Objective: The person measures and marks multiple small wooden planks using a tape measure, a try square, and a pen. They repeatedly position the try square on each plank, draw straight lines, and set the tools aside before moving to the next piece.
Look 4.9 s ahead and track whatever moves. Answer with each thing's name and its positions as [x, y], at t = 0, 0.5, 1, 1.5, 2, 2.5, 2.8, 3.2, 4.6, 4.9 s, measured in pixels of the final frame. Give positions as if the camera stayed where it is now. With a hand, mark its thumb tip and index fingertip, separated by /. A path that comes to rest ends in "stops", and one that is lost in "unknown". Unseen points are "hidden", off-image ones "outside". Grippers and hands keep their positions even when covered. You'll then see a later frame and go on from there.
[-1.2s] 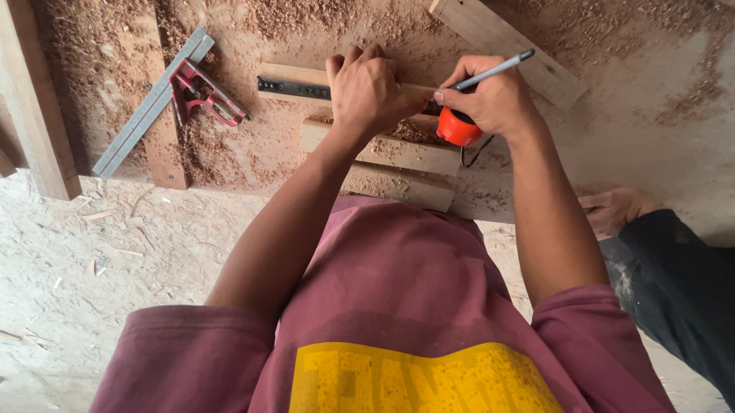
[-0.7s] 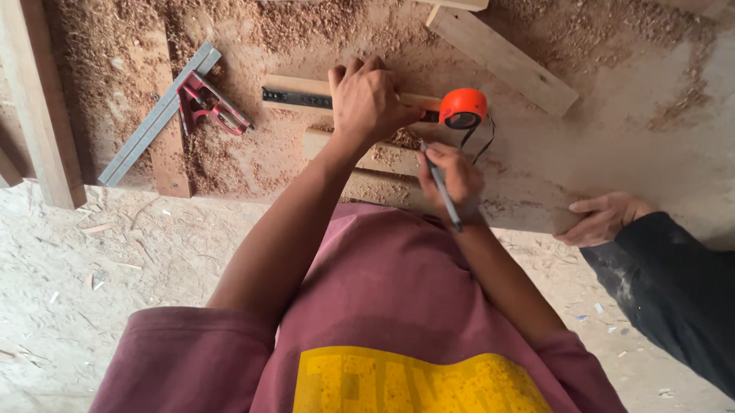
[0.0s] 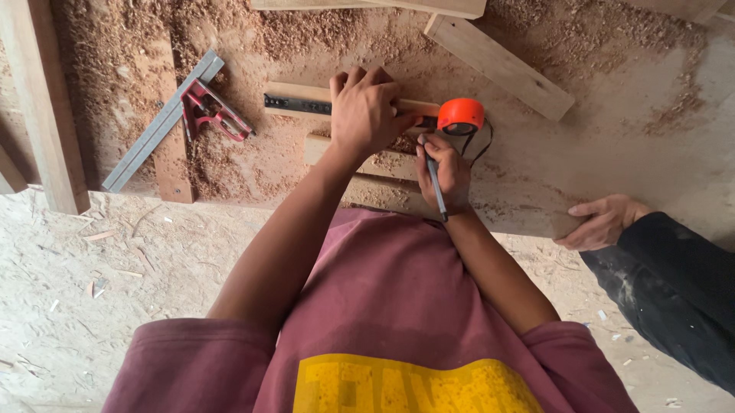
orange tape measure: [461, 117] [460, 117] [461, 118] [460, 118] [461, 112] [387, 207] [350, 219] [300, 205] [270, 126] [270, 126]
gray pen: [434, 181] [435, 180] [436, 180] [435, 179] [471, 120] [391, 208] [362, 214] [355, 211] [593, 113] [525, 101]
short light wooden plank: [351, 107] [351, 107] [351, 107] [351, 107] [351, 107] [351, 107] [351, 107] [351, 107] [466, 118] [455, 181]
try square with red handle: [185, 114] [185, 114] [185, 114] [185, 114] [185, 114] [185, 114] [185, 114] [185, 114] [185, 117] [193, 127]
left hand: [417, 119]/[398, 101] [416, 121]/[393, 111] [416, 119]/[391, 111] [416, 119]/[393, 110] [415, 117]/[395, 100] [371, 211]/[371, 190] [314, 212]/[295, 198] [313, 187]/[287, 170] [216, 104]/[187, 47] [222, 105]/[187, 45]
right hand: [418, 147]/[430, 147] [420, 147]/[431, 146] [421, 146]/[431, 145] [420, 145]/[431, 145] [452, 132]/[472, 101] [389, 210]/[387, 207] [344, 227]/[358, 209] [340, 207]/[353, 190] [566, 80]/[583, 68] [470, 83]/[490, 78]

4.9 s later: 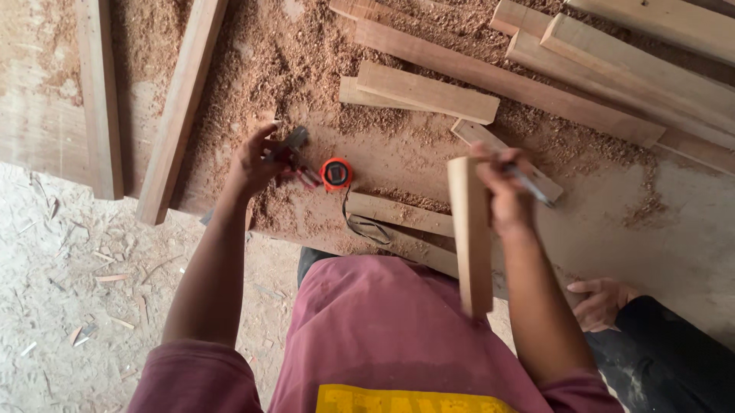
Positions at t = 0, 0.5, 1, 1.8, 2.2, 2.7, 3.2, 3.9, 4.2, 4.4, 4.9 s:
gray pen: [525, 181] [443, 207] [452, 209] [441, 221] [445, 216] [450, 216] [447, 218] [441, 229] [430, 236] stops
short light wooden plank: [471, 235] [433, 246] [429, 248] [424, 244] [425, 245] [425, 244] [425, 243] [422, 243] stops
try square with red handle: [268, 172] [305, 240] [366, 263] stops
left hand: [290, 163]/[280, 119] [331, 219]/[325, 186] [388, 244]/[366, 211] [397, 235]/[376, 197] [396, 231]/[385, 205] stops
right hand: [484, 165]/[499, 163] [409, 196]/[426, 193] [421, 204]/[431, 199] [407, 214]/[424, 206] [407, 214]/[427, 206] [413, 211]/[431, 207] [413, 208]/[429, 208] [413, 213]/[428, 214] [414, 212]/[422, 219] stops

